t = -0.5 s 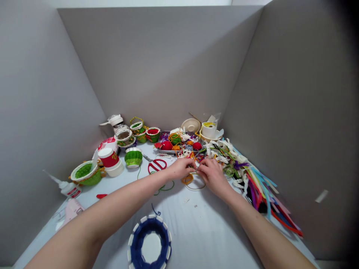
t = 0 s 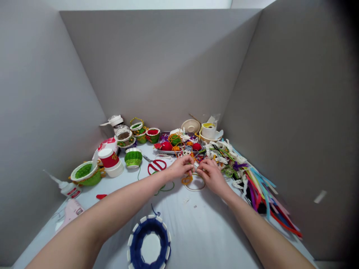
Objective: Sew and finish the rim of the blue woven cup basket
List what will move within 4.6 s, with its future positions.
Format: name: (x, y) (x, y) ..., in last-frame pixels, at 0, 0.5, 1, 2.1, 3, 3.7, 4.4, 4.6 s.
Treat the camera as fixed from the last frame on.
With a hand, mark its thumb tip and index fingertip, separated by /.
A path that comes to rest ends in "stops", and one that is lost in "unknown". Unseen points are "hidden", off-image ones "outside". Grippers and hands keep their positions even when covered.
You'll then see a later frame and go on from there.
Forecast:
loose green yarn: (164, 188) (164, 188) (164, 188) (164, 176) (137, 153) (141, 154) stops
tangle of yarn and paper scraps: (212, 157) (207, 159) (206, 158) (206, 159) (205, 158) (202, 161) (203, 157) (204, 157)
white thread spool: (196, 166) (195, 168) hidden (185, 166) stops
left hand: (194, 166)/(192, 165) (182, 159)/(180, 160) (177, 178)/(178, 178) (170, 178)/(165, 170) (142, 152)/(142, 146) (173, 156)/(174, 155) (166, 152)/(170, 150) (167, 155)/(171, 153)
right hand: (198, 169)/(198, 173) (206, 171)/(202, 172) (187, 157)/(184, 154) (185, 153)/(183, 147) (190, 151)/(188, 149) (192, 147)/(188, 147) (179, 154)/(180, 155) (183, 155)/(184, 154)

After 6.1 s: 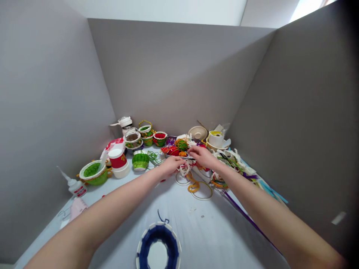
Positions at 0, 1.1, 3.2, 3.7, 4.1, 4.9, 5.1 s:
red yarn strand: (184, 166) (169, 161) hidden (145, 137) (138, 139) (182, 184) (176, 181)
tangle of yarn and paper scraps: (212, 172) (221, 181) (227, 175) (234, 186) stops
left hand: (187, 161)/(187, 166) (151, 151)/(148, 154) unknown
right hand: (190, 154)/(188, 154) (213, 174)/(215, 172) (227, 165)/(228, 168) (216, 169)/(212, 155) (184, 172)/(182, 179) (194, 169)/(195, 175) (200, 169)/(203, 176)

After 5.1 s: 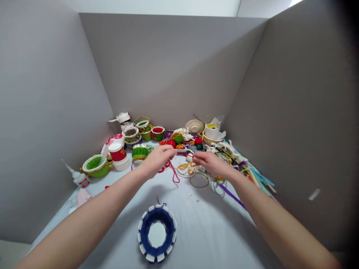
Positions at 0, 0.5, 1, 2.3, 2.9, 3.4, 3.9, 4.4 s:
red yarn strand: (172, 169) (134, 169) (151, 181) (165, 157) stops
gray-blue yarn ball: hidden hidden hidden (193, 144) (182, 144) (164, 161) (161, 125) (173, 129)
tangle of yarn and paper scraps: (216, 163) (211, 166) (213, 152) stops
left hand: (176, 151)/(169, 157) (114, 129)/(102, 142) (159, 153)/(156, 159) (164, 166)/(167, 167) (166, 163)/(168, 160) (164, 157)/(162, 156) (166, 130)/(164, 126) (177, 131)/(175, 128)
right hand: (194, 158)/(197, 164) (205, 166)/(201, 162) (230, 141)/(227, 140) (192, 146)/(194, 146) (184, 145)/(185, 146) (167, 169)/(169, 158) (181, 147)/(180, 153) (190, 147)/(190, 153)

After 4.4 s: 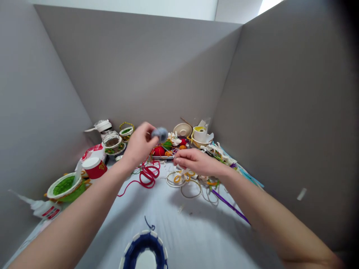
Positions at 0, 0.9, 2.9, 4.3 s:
gray-blue yarn ball: (160, 135) (180, 166) (178, 150) (178, 150)
tangle of yarn and paper scraps: (206, 176) (206, 176) (202, 170) (204, 168)
left hand: (161, 141)/(159, 137) (169, 160)/(170, 155) (150, 181)/(154, 181) (183, 119)/(185, 121)
right hand: (177, 158)/(177, 164) (180, 158)/(181, 164) (190, 143)/(190, 141) (219, 156)/(217, 157)

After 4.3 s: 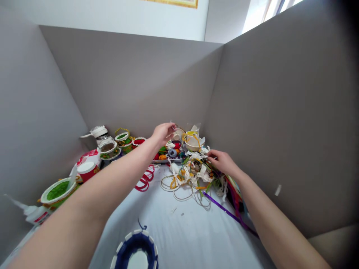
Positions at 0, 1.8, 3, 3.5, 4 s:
gray-blue yarn strand: (181, 138) (77, 206) (94, 218) (113, 210) (111, 209)
tangle of yarn and paper scraps: (195, 170) (202, 174) (205, 176) (201, 179) (198, 181)
left hand: (174, 124)/(176, 126) (82, 178)/(89, 190) (119, 160)/(121, 160) (141, 168)/(137, 173) (118, 169)/(116, 176)
right hand: (208, 158)/(207, 160) (168, 175)/(170, 177) (178, 165)/(181, 166) (180, 163)/(182, 166) (187, 175)/(188, 161)

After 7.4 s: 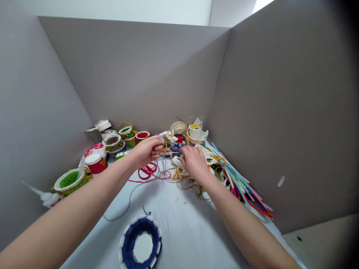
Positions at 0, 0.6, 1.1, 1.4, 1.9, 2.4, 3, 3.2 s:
gray-blue yarn strand: (149, 176) (98, 169) (122, 174) (133, 176) (150, 180) (174, 173) (176, 173) (177, 174)
left hand: (166, 143)/(159, 143) (77, 142)/(65, 147) unknown
right hand: (181, 156)/(183, 153) (197, 165)/(201, 148) (217, 167)/(216, 162) (216, 170)/(215, 163) (193, 159)/(191, 160) (195, 157)/(194, 160) (199, 156)/(199, 157) (200, 158)/(199, 160)

